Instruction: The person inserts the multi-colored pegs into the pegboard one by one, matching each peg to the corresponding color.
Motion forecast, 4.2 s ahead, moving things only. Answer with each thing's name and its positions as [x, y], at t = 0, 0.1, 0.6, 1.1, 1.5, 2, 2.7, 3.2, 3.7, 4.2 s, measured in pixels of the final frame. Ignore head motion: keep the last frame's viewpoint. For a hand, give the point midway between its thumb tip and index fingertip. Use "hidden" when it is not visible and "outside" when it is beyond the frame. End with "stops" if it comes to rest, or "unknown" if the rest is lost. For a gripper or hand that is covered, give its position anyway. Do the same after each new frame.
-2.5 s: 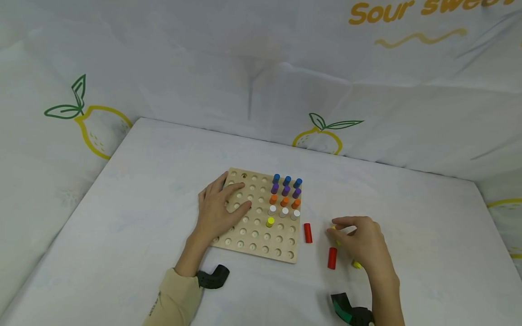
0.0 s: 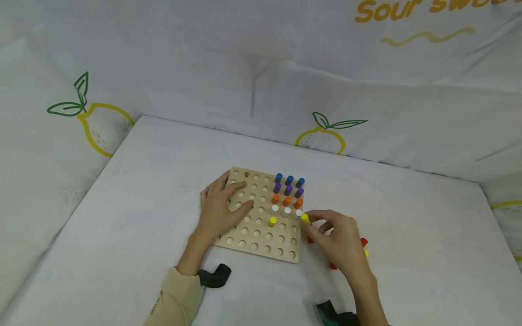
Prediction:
yellow peg: [305, 218] [301, 219] [290, 220] [285, 222] stops
right hand: [309, 223] [306, 223] [294, 224] [289, 226] [288, 227] [287, 228] [300, 226] [348, 240] [367, 252] [372, 259]

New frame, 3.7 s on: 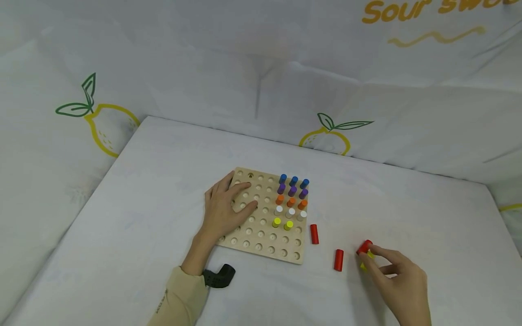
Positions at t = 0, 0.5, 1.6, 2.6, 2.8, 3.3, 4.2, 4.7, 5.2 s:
yellow peg: [368, 259] [369, 259] [371, 262] [344, 235] [337, 229] [325, 224] [301, 227] stops
right hand: [372, 254] [377, 261] [375, 260] [347, 237] [341, 233] [329, 228] [305, 231] [305, 232] [314, 230]

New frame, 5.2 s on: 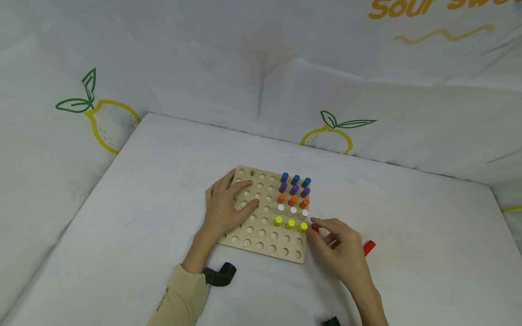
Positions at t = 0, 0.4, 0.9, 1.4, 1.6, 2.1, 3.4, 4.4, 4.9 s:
red peg: [315, 228] [315, 228] [315, 228] [315, 229] [315, 230] [317, 234] [320, 224] [294, 229] [281, 234]
right hand: [315, 229] [326, 227] [324, 229] [320, 232] [322, 232] [320, 235] [322, 226] [297, 232] [283, 239]

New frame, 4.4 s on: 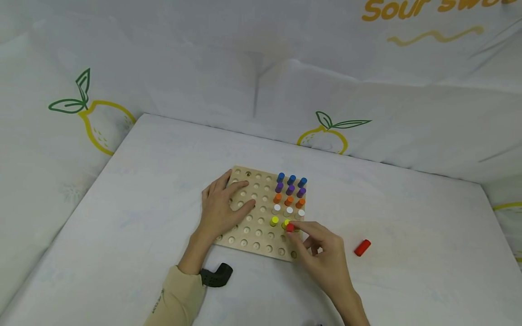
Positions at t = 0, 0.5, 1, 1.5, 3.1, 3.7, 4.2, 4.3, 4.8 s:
red peg: [290, 228] [277, 234] [273, 236] stops
red peg: hidden [336, 259] [336, 259] [336, 259] [336, 259] [335, 259] [329, 250] stops
right hand: [293, 232] [280, 238] [277, 241] [276, 241] [337, 250] [340, 259] [335, 254] stops

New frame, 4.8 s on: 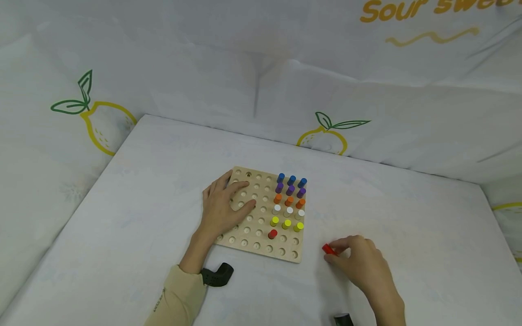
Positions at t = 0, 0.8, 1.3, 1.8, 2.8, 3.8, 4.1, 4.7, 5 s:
red peg: [329, 249] [323, 236] [309, 233] [295, 235] [284, 237] stops
right hand: [332, 255] [326, 241] [312, 240] [297, 241] [286, 243] [289, 242] [288, 242] [290, 241] [312, 236]

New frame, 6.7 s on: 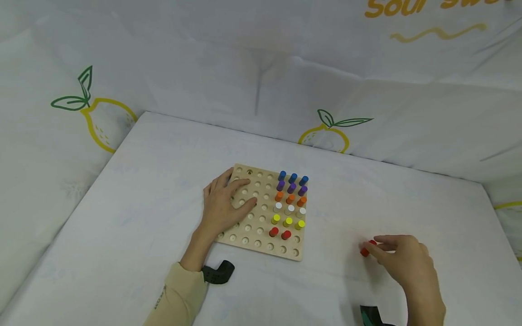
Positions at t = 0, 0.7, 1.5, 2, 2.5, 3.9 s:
red peg: [368, 248] [354, 240] [349, 234] [337, 225] [323, 228] [297, 237]
right hand: [375, 241] [361, 242] [353, 239] [341, 229] [327, 232] [302, 243]

